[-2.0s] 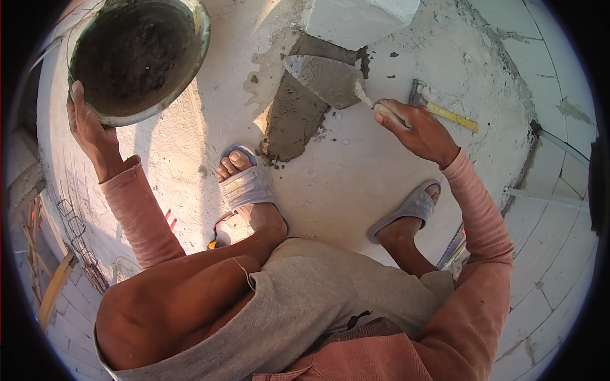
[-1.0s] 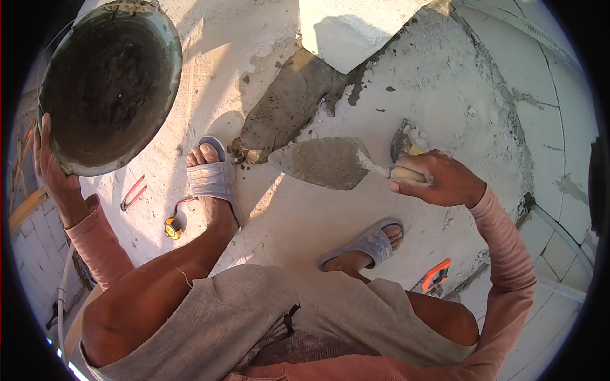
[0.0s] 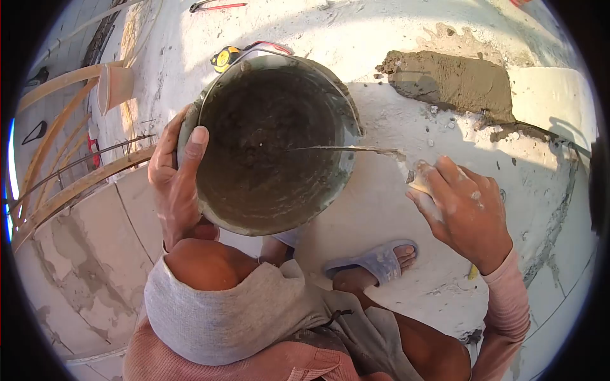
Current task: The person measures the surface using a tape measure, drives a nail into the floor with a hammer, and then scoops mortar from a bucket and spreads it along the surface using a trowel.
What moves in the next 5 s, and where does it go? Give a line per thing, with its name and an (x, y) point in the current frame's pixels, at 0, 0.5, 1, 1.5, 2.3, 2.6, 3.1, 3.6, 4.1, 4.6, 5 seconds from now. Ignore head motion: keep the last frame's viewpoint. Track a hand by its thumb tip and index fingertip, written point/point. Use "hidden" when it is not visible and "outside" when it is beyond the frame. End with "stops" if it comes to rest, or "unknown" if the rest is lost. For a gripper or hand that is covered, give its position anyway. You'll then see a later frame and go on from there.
dark green mortar bucket: (270, 145) (218, 161) (231, 158) (260, 143) (258, 146) (260, 146) (261, 147) (263, 144) (261, 147) (265, 167) (250, 180)
wooden-handled trowel: (370, 150) (300, 177) (310, 202) (508, 121) (433, 132) (503, 130) (428, 135) (456, 127) (505, 132) (392, 172) (315, 172)
left hand: (199, 127)/(196, 110) (207, 137)/(203, 104) (170, 129)/(183, 112) (178, 125)/(180, 107) (173, 125)/(183, 105) (175, 126)/(181, 107) (176, 125)/(185, 103) (179, 124)/(188, 104) (178, 126)/(184, 106) (204, 131)/(218, 106) (204, 143)/(224, 113)
right hand: (424, 194)/(430, 170) (314, 210)/(322, 190) (353, 238)/(357, 242) (522, 176)/(539, 155) (442, 172)/(442, 178) (502, 154)/(494, 163) (444, 164)/(435, 188) (458, 158)/(459, 164) (502, 161)/(494, 179) (410, 243)/(434, 220) (342, 211)/(364, 196)

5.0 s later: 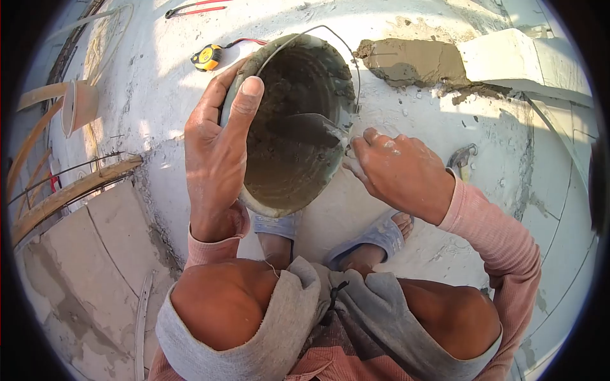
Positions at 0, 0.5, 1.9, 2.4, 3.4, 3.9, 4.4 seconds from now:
dark green mortar bucket: (289, 124) (275, 126) (285, 121) (284, 122) (285, 123) (282, 122) (279, 123)
wooden-handled trowel: (326, 134) (319, 108) (468, 108) (460, 95) (415, 100) (467, 113) (453, 125)
left hand: (254, 75)/(254, 67) (214, 84)/(221, 74) (195, 88)/(209, 76) (199, 89)/(207, 76) (198, 88)/(210, 77) (197, 91)/(206, 78) (188, 93)/(201, 79)
right hand: (359, 165)/(373, 149) (348, 156)/(363, 141) (471, 138)/(462, 148) (463, 112)/(454, 122) (432, 122)/(419, 138) (471, 134)/(462, 145) (460, 144)/(439, 137)

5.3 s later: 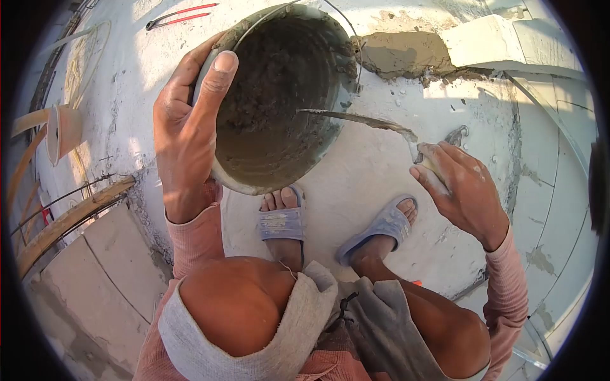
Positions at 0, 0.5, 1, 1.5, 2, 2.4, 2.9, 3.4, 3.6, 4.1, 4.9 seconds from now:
dark green mortar bucket: (279, 98) (250, 100) (257, 88) (260, 80) (261, 81) (259, 81) (259, 82) (284, 90) (290, 95) (293, 92) (279, 87)
wooden-handled trowel: (383, 125) (310, 116) (281, 137) (395, 120) (452, 134) (445, 97) (394, 91) (377, 131) (356, 91) (309, 136) (455, 108)
left hand: (225, 57)/(225, 42) (207, 54)/(219, 41) (218, 34)/(237, 28) (205, 92)/(192, 56) (200, 93)/(195, 59) (199, 95)/(192, 59) (201, 97)/(191, 61) (218, 46)/(224, 34) (254, 31)/(255, 31) (273, 26)/(272, 22) (190, 32)/(209, 26)
right hand: (419, 172)/(429, 152) (353, 151)/(354, 129) (304, 178)/(316, 174) (402, 176)/(371, 157) (440, 146)/(426, 133) (453, 111)/(445, 98) (394, 111)/(373, 97) (390, 184)/(390, 178) (381, 138)/(391, 124) (335, 171)/(345, 158) (457, 157)/(455, 150)

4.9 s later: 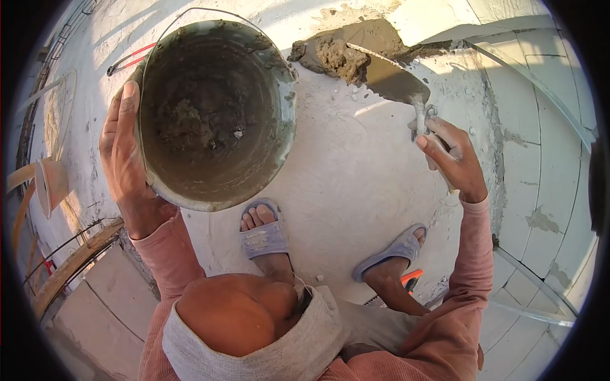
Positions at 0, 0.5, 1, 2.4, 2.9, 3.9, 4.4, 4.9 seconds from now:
wooden-handled trowel: (406, 90) (389, 106) (381, 61) (360, 97) (401, 76) (403, 49) (400, 49) (403, 55)
left hand: (125, 88)/(144, 74) (140, 87)/(146, 71) (144, 104)/(132, 77) (130, 90)/(136, 72) (132, 95)/(131, 73) (130, 99)/(129, 78) (139, 108)/(126, 78) (136, 100)/(128, 76)
right hand: (417, 140)/(416, 132) (399, 137)/(389, 149) (411, 66)/(419, 60) (368, 111)/(360, 133) (407, 90)/(408, 112) (405, 75)/(411, 83) (401, 72)/(411, 72) (419, 68)/(402, 76)

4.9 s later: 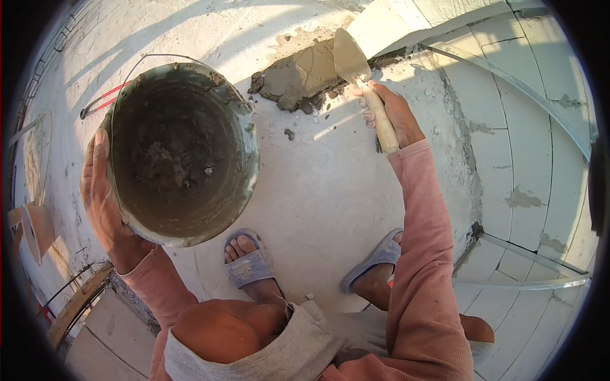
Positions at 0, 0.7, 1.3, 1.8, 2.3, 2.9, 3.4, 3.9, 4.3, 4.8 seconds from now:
dark green mortar bucket: (182, 153) (182, 154) (180, 154) (178, 158) (144, 179) (125, 204) (134, 190) (123, 197) (122, 273) (186, 367)
wooden-handled trowel: (356, 72) (301, 126) (332, 104) (407, 170) (231, 133) (196, 156) (192, 143) (192, 148) (167, 232) (184, 315)
left hand: (112, 151)/(101, 126) (117, 153)/(102, 127) (114, 149)/(103, 126) (109, 146)/(113, 117) (80, 174)/(86, 147) (86, 178)/(87, 161) (95, 144)/(98, 131) (83, 165)/(88, 151) (95, 256)/(89, 248) outside/(173, 376)
right hand: (373, 82)/(358, 92) (329, 138)/(314, 155) (348, 121)/(337, 136) (434, 210)/(434, 205) (316, 185)/(304, 133) (227, 162)/(224, 148) (226, 154)/(209, 135) (228, 161)/(216, 136) (182, 232)/(196, 224) (184, 305)/(203, 299)

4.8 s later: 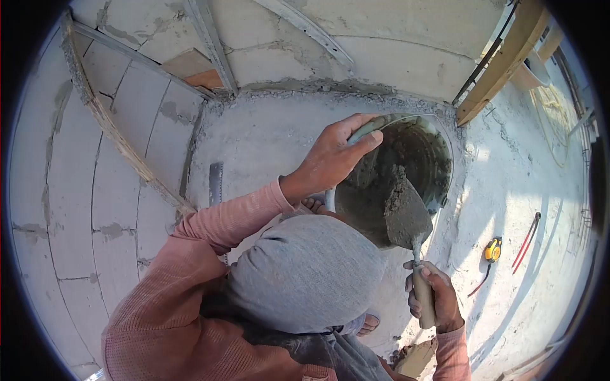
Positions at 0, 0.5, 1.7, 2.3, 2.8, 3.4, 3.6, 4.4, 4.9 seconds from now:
dark green mortar bucket: (391, 179) (273, 137) (269, 132) (268, 134) (264, 135) (300, 115) (302, 114) (306, 117) (283, 112)
wooden-handled trowel: (412, 227) (372, 152) (426, 109) (374, 100) (390, 91) (372, 146) (380, 136) (297, 152) (410, 145)
left hand: (383, 132)/(385, 120) (237, 105)/(241, 103) (239, 95)/(243, 96) (238, 93)/(244, 94) (234, 104)/(236, 99) (277, 88)/(278, 84) (281, 82)/(284, 81) (290, 91)/(297, 86) (241, 74)/(255, 77)
right hand: (425, 266)/(407, 264) (378, 190)/(358, 184) (423, 124)/(407, 111) (370, 116)/(348, 110) (387, 107)/(367, 100) (371, 176)/(371, 186) (367, 176)/(383, 178) (298, 177)/(307, 186) (383, 176)/(378, 164)

